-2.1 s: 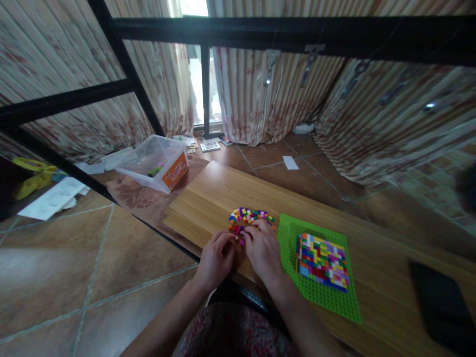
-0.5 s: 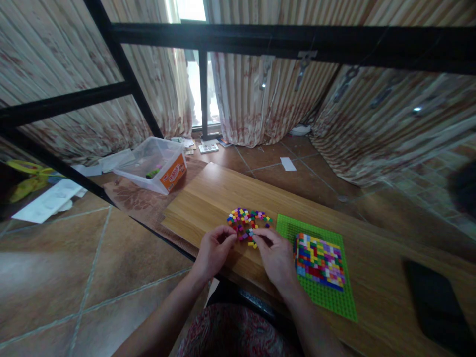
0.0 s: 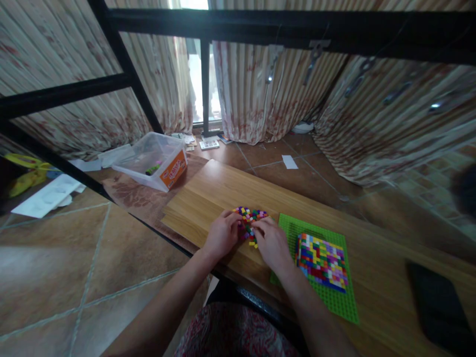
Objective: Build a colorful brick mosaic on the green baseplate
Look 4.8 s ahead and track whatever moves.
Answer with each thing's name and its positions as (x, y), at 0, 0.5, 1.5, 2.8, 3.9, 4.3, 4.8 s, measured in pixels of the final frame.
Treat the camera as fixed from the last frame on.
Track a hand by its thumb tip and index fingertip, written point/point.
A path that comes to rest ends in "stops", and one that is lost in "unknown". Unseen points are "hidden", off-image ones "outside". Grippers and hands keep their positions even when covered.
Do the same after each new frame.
left hand: (238, 222)/(246, 222) (248, 233)/(253, 232) (254, 248)/(253, 251) (256, 237)/(251, 248) (235, 211)/(236, 211) (236, 211)/(238, 213) (252, 239)/(251, 242)
right hand: (254, 228)/(248, 227) (253, 232)/(249, 234) (256, 243)/(252, 251) (253, 241)/(247, 243) (258, 233)/(252, 234) (259, 232)/(253, 233) (252, 233)/(248, 238)

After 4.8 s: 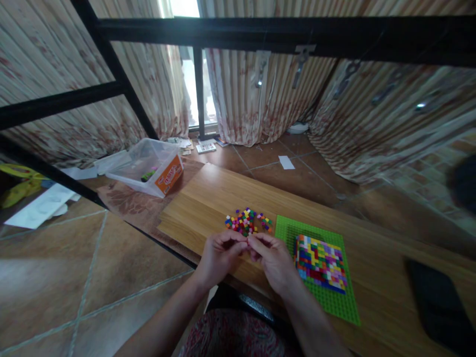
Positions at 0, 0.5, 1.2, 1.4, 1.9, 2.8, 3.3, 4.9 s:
left hand: (249, 243)/(248, 246) (227, 231)/(234, 233) (233, 223)/(236, 220) (237, 221)/(240, 222) (239, 222)/(240, 226) (231, 228)/(234, 226) (253, 251)/(250, 249) outside
right hand: (249, 237)/(246, 242) (246, 223)/(240, 224) (239, 224)/(236, 223) (239, 224)/(235, 222) (243, 224)/(239, 223) (239, 216)/(237, 219) (249, 243)/(246, 244) unknown

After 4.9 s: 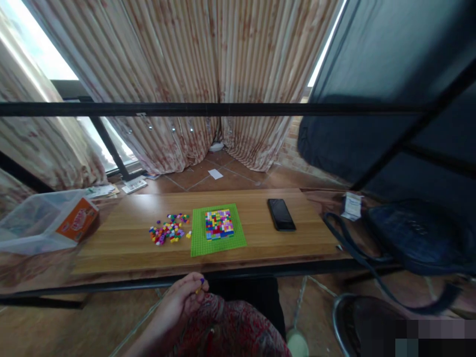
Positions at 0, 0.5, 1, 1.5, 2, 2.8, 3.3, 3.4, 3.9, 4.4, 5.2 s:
small orange brick: hidden hidden (203, 264) (219, 230) (219, 230) hidden hidden hidden hidden hidden hidden
small purple brick: (202, 281) (199, 286) (194, 260) (197, 243) (198, 245) (202, 246) (207, 249) (212, 246) (215, 232) (217, 230) hidden
small yellow brick: (199, 292) hidden hidden hidden hidden hidden hidden hidden hidden hidden (194, 259)
left hand: (205, 281)/(204, 285) (199, 282)/(198, 292) (195, 257)/(196, 263) (199, 241)/(199, 246) (200, 243)/(200, 249) (201, 242)/(206, 251) (204, 244)/(207, 260) (205, 244)/(208, 258) (205, 250)/(207, 257) (205, 250)/(206, 257) (183, 244)/(201, 245)

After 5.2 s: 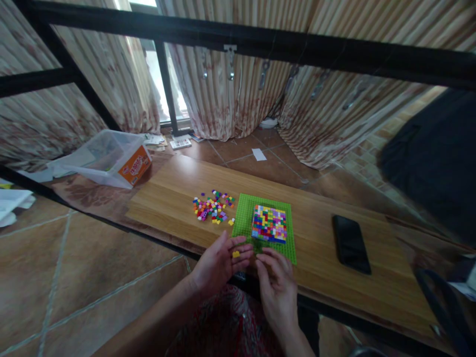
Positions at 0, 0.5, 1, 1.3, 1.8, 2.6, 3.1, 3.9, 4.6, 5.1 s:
small yellow brick: (236, 255) (241, 263) (256, 246) (261, 230) hidden hidden hidden hidden hidden hidden
small pale brick: (233, 220) (233, 220) (233, 220) (233, 220) (233, 220) (232, 221) (239, 224) (252, 227) stops
left hand: (227, 233)/(245, 241) (231, 236)/(253, 245) (246, 258)/(248, 252) (252, 252)/(255, 236) (259, 253)/(261, 232) (231, 234)/(234, 224) (233, 221)/(231, 222) (252, 229)/(255, 231) (256, 227)/(254, 225) (254, 228)/(253, 230)
right hand: (260, 264)/(256, 259) (246, 266)/(241, 259) (260, 248)/(256, 245) (265, 232)/(260, 228) (269, 228)/(270, 222) (271, 228)/(275, 220) (303, 255)/(303, 249) (298, 255)/(295, 250) stops

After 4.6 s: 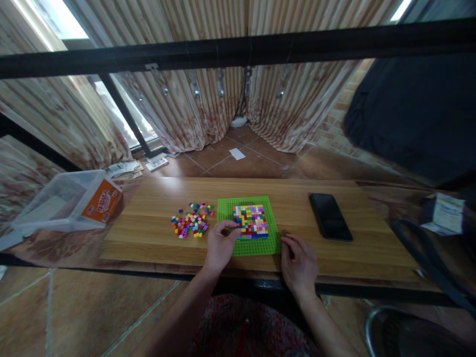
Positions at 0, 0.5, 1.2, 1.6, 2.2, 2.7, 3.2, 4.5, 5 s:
small yellow brick: (200, 235) (200, 235) (200, 235) (200, 235) (200, 235) (200, 235) (197, 236) (236, 231) (238, 230)
left hand: (238, 229)/(237, 228) (235, 231)/(236, 233) (236, 230)/(240, 233) (238, 230)/(234, 225) (235, 229)/(233, 224) (191, 246)/(194, 241) (194, 239)/(196, 239) (237, 234)/(238, 235) (236, 234)/(239, 237)

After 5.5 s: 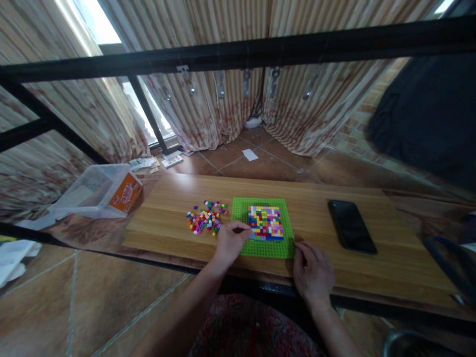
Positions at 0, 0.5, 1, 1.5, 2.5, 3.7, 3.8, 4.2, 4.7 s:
small yellow brick: (225, 232) (225, 232) (225, 232) (225, 232) (225, 232) (225, 232) (225, 232) (225, 232) (252, 249)
left hand: (253, 230)/(252, 233) (254, 230)/(249, 230) (206, 245)/(208, 244) (213, 237)/(216, 238) (253, 231)/(258, 235) (221, 234)/(229, 232) (221, 233)/(227, 234) (237, 245)/(242, 249) (240, 250)/(246, 251)
right hand: (298, 250)/(295, 245) (297, 251)/(295, 245) (297, 251)/(296, 245) (297, 251)/(296, 246) (298, 251)/(295, 244) (297, 251)/(294, 245) (296, 251)/(294, 245) (294, 254)/(290, 246) (255, 255)/(256, 247)

